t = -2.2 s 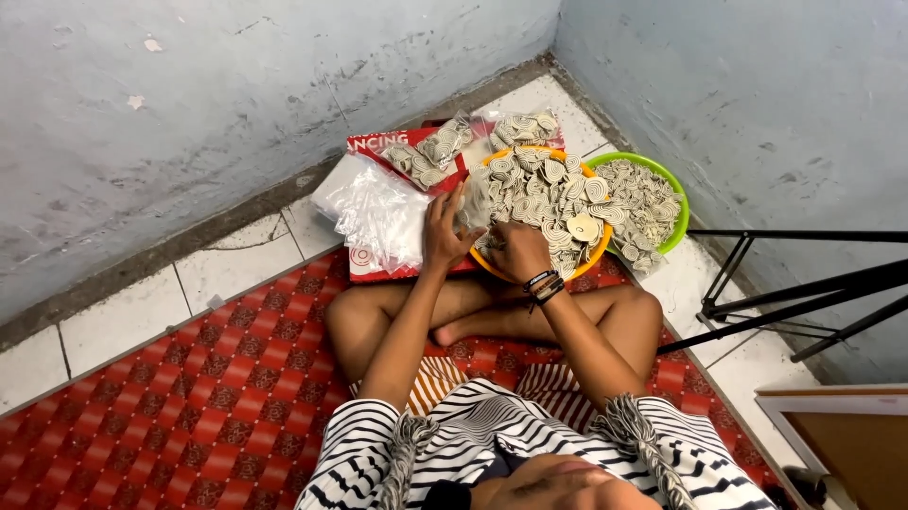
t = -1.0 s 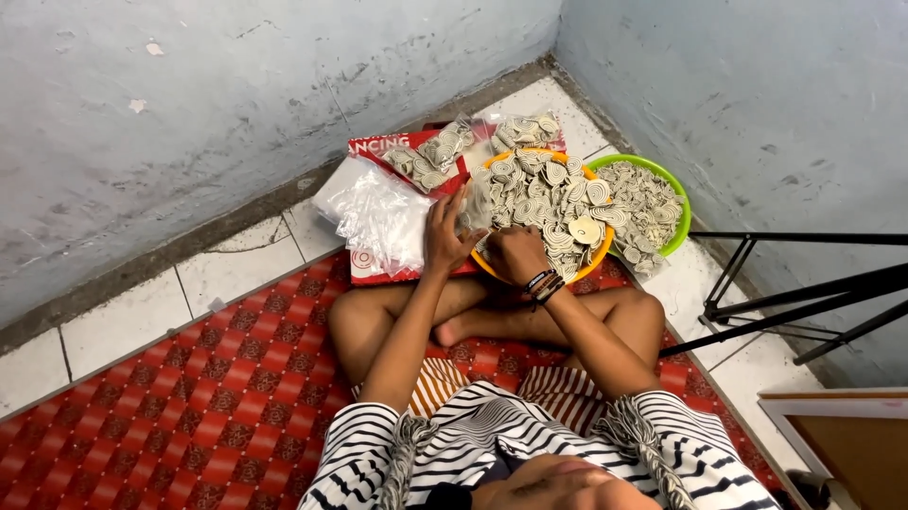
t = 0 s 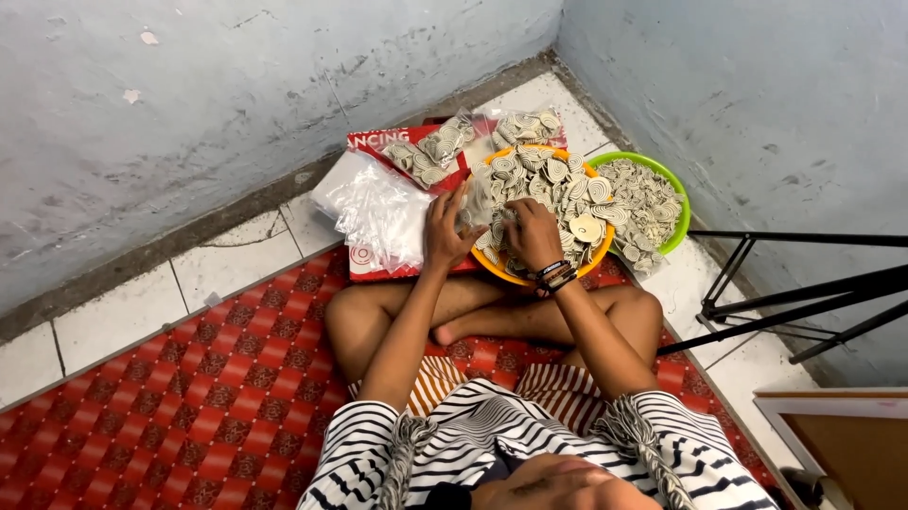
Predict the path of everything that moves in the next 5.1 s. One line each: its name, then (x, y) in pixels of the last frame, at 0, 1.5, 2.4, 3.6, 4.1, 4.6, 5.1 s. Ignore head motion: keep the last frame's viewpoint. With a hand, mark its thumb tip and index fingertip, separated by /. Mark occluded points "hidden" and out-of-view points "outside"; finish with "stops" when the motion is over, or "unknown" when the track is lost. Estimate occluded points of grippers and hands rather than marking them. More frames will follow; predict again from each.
small handful of spiral crackers: (502, 218) (517, 193) (502, 208) hidden hidden hidden hidden
small handful of spiral crackers: hidden hidden hidden hidden hidden (498, 232) (527, 198)
right hand: (506, 221)/(505, 207) (510, 194)/(525, 180) (497, 209)/(493, 203) (491, 258)/(494, 242) (488, 259)/(486, 247) (492, 240)/(495, 220) (517, 201)/(525, 178)

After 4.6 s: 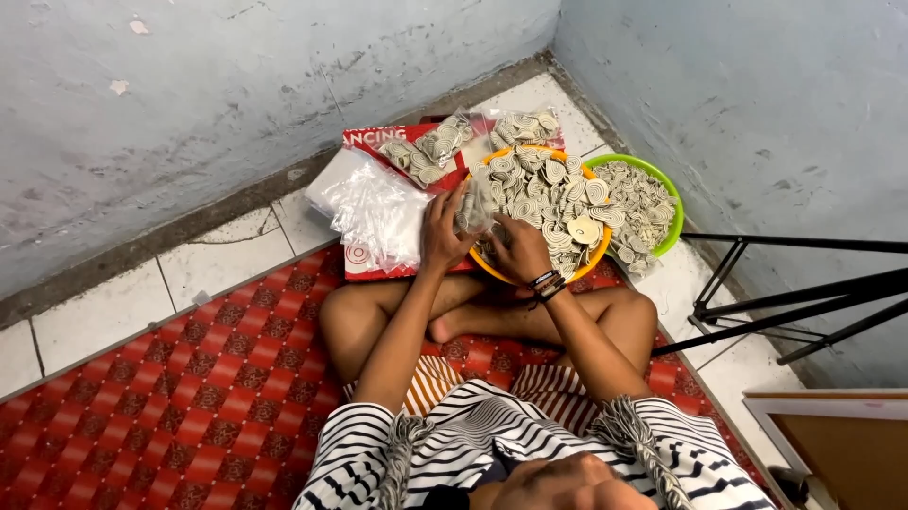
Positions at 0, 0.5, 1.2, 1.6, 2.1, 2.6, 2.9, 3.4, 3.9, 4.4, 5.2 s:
small handful of spiral crackers: (498, 231) (529, 198) (508, 204) (504, 206) (500, 210) hidden hidden hidden hidden hidden hidden
right hand: (492, 239)/(495, 219) (519, 200)/(528, 177) (499, 203)/(505, 189) (497, 208)/(501, 191) (497, 212)/(496, 194) (499, 214)/(490, 199) (495, 213)/(488, 191) (492, 215)/(482, 197) (492, 218)/(483, 203) (492, 223)/(476, 209) (501, 261)/(494, 246)

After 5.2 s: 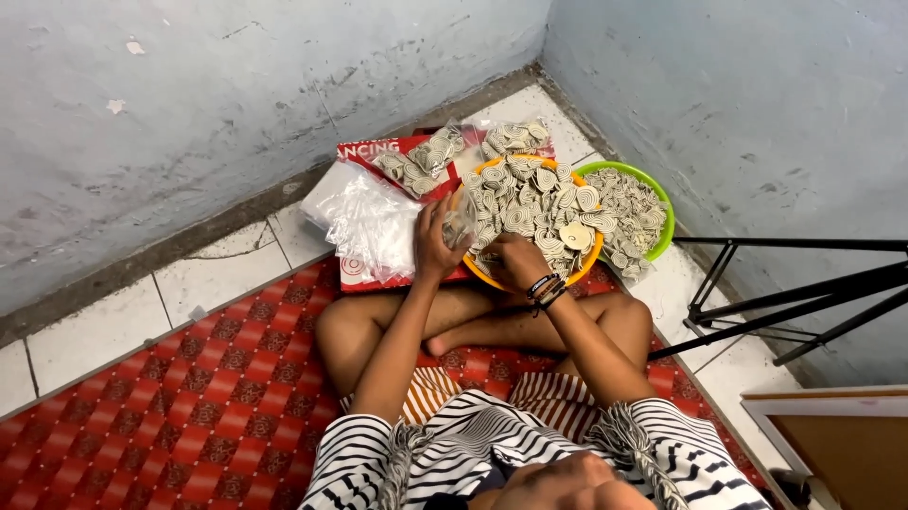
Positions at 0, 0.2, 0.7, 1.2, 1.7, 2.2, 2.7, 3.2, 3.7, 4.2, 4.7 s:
small handful of spiral crackers: hidden hidden hidden (498, 241) (503, 208) (483, 208) hidden hidden hidden hidden hidden
right hand: (495, 270)/(488, 254) (496, 269)/(489, 251) (497, 266)/(491, 255) (502, 247)/(496, 236) (487, 208)/(499, 202) (478, 213)/(480, 202) (489, 253)/(493, 245) (485, 268)/(485, 255) (483, 267)/(486, 244) (482, 269)/(490, 246) (483, 267)/(481, 255)

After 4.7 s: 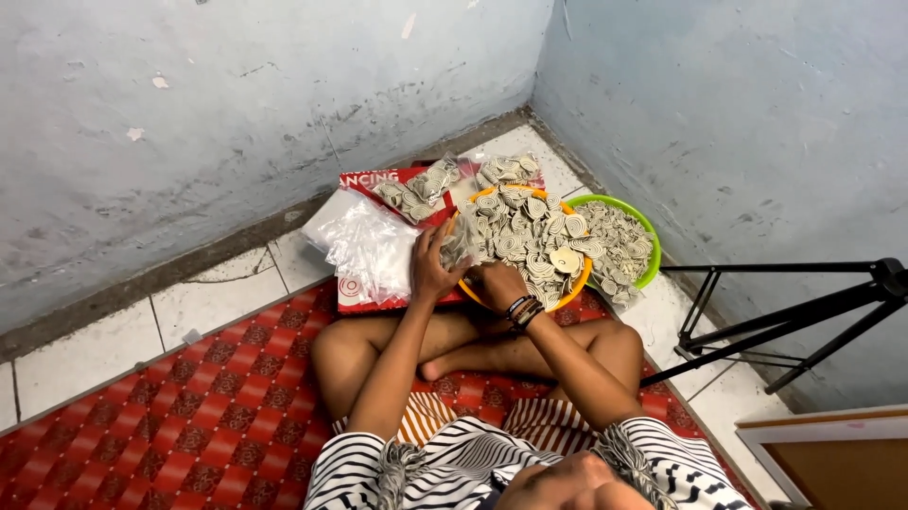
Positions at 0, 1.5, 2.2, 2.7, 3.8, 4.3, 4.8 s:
small handful of spiral crackers: hidden (501, 224) (486, 237) (484, 242) hidden hidden hidden
right hand: (476, 291)/(475, 279) (497, 225)/(506, 215) (482, 240)/(491, 233) (482, 247)/(486, 236) (482, 251)/(473, 244) (483, 255)/(473, 248) (479, 261)/(473, 251)

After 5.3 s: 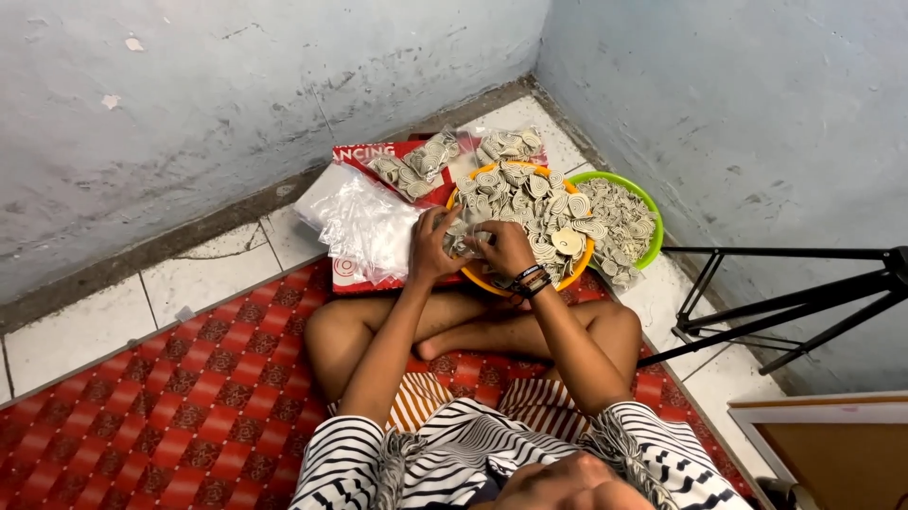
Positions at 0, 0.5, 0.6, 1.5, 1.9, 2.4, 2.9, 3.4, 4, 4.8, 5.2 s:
small handful of spiral crackers: hidden hidden hidden hidden hidden (485, 241) (511, 206) (482, 223) hidden hidden hidden
left hand: (476, 257)/(463, 206) (477, 252)/(456, 203) (474, 253)/(455, 203) (478, 249)/(454, 202) (476, 249)/(453, 201) (476, 248)/(452, 201) (475, 248)/(452, 203) (472, 247)/(453, 201) (460, 248)/(452, 201) (473, 245)/(449, 201) (474, 245)/(450, 201)
right hand: (471, 241)/(470, 233) (482, 230)/(477, 219) (492, 224)/(489, 216) (481, 268)/(487, 261) (485, 266)/(484, 256) (489, 254)/(482, 239) (508, 212)/(514, 195) (477, 226)/(478, 215) (456, 241)/(462, 239) (487, 276)/(485, 260) (481, 273)/(480, 257)

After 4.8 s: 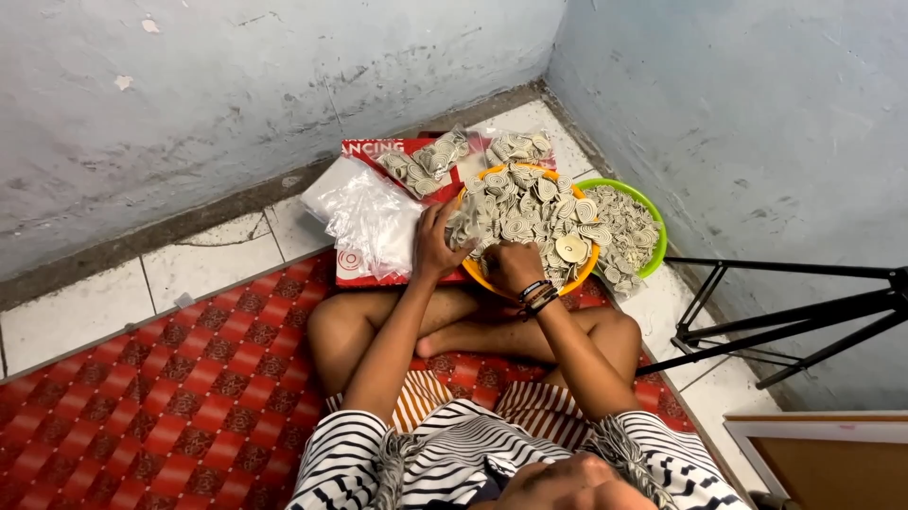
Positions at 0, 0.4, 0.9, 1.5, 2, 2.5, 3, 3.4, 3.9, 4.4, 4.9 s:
clear plastic bag of spiral crackers: (465, 228) (466, 226) (466, 226) (468, 223) (466, 227) (469, 225) (468, 221) (461, 220) (466, 227) (467, 223) (432, 209)
left hand: (479, 244)/(457, 198) (480, 244)/(458, 199) (480, 240)/(457, 198) (480, 240)/(454, 201) (484, 243)/(453, 201) (483, 240)/(453, 202) (484, 236)/(458, 198) (475, 233)/(452, 194) (482, 242)/(464, 195) (480, 243)/(459, 193) (448, 221)/(421, 188)
right hand: (491, 276)/(489, 260) (484, 272)/(484, 256) (485, 271)/(485, 257) (498, 234)/(500, 220) (482, 211)/(486, 201) (489, 206)/(491, 193) (500, 210)/(503, 203) (480, 209)/(476, 205) (477, 224)/(475, 219) (499, 203)/(500, 205) (496, 237)/(495, 221)

